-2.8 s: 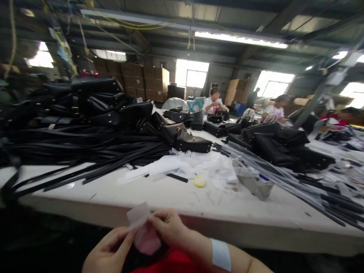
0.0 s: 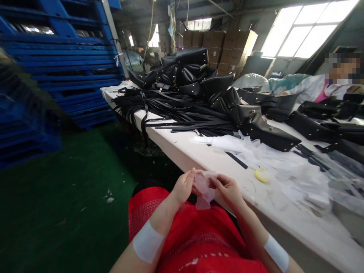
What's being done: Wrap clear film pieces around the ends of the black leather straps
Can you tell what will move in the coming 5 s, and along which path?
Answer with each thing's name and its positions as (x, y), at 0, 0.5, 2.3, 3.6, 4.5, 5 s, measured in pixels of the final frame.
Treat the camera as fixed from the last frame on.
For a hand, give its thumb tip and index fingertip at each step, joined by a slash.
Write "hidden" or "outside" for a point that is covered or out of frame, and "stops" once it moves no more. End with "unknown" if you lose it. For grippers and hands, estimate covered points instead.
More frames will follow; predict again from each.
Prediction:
clear plastic film sleeve: (204, 188) (202, 188) hidden (196, 188) (195, 186) (205, 188)
pair of black leather straps: (205, 130) (205, 130) (192, 131) (215, 152) (216, 147) (235, 156)
left hand: (196, 170)/(203, 173) (206, 180)/(205, 185) unknown
right hand: (211, 178)/(209, 183) (207, 187)/(202, 187) (188, 137)/(187, 137) (204, 163)/(209, 172) (207, 155)/(206, 164) (247, 144)/(236, 146)

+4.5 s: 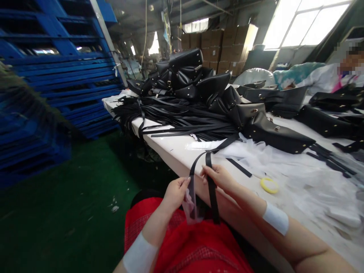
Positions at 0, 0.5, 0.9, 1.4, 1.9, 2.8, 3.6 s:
clear plastic film sleeve: (190, 205) (201, 206) (200, 208) (198, 209) (199, 215) (193, 211) (189, 210)
pair of black leather straps: (209, 160) (231, 173) (221, 175) (219, 173) (216, 172) (205, 177) (204, 172)
left hand: (192, 178)/(192, 188) (200, 202)/(194, 183) (204, 204)/(195, 185) (204, 204)/(199, 188) (208, 208)/(203, 191) (199, 191)/(200, 194) (200, 196)/(198, 188)
right hand: (201, 168)/(202, 177) (244, 158)/(232, 159) (225, 164)/(219, 164) (225, 156)/(220, 159) (221, 149)/(219, 155) (204, 168)/(198, 172) (196, 181)/(194, 181)

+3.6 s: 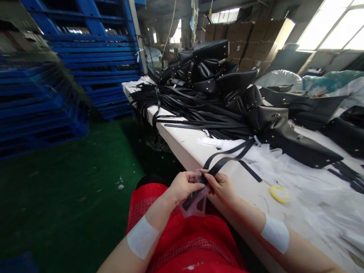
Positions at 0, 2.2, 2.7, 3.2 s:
pair of black leather straps: (216, 166) hidden hidden (253, 153)

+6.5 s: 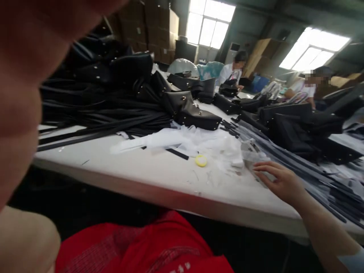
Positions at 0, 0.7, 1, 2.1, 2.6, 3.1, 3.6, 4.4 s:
clear plastic film sleeve: hidden hidden hidden (169, 136) (153, 163) (123, 211) (144, 187) (140, 201)
right hand: (258, 174)/(254, 171) (164, 178)/(167, 179) (160, 203)/(165, 200) (160, 204)/(161, 201) unknown

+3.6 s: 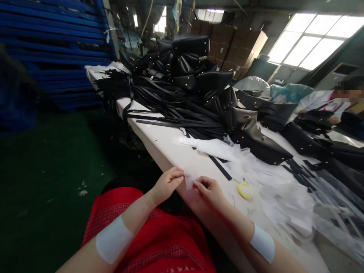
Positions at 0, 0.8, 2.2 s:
clear plastic film sleeve: (189, 180) (184, 190) (186, 199)
left hand: (186, 180)/(189, 181) (187, 184)/(176, 187) (192, 196)/(187, 197)
right hand: (193, 182)/(195, 189) (188, 194)/(189, 197) (188, 200)/(185, 202)

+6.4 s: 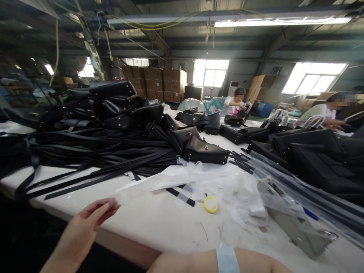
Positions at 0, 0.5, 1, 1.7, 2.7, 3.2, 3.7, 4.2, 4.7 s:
clear plastic film sleeve: (118, 202) outside outside outside outside outside outside outside outside
black leather strap: (94, 181) (94, 181) (94, 181) (94, 181) (94, 181) (94, 181) (86, 180) (46, 232) (91, 228)
left hand: (108, 205)/(108, 203) outside outside outside/(146, 260) (127, 253)/(129, 253) outside unknown

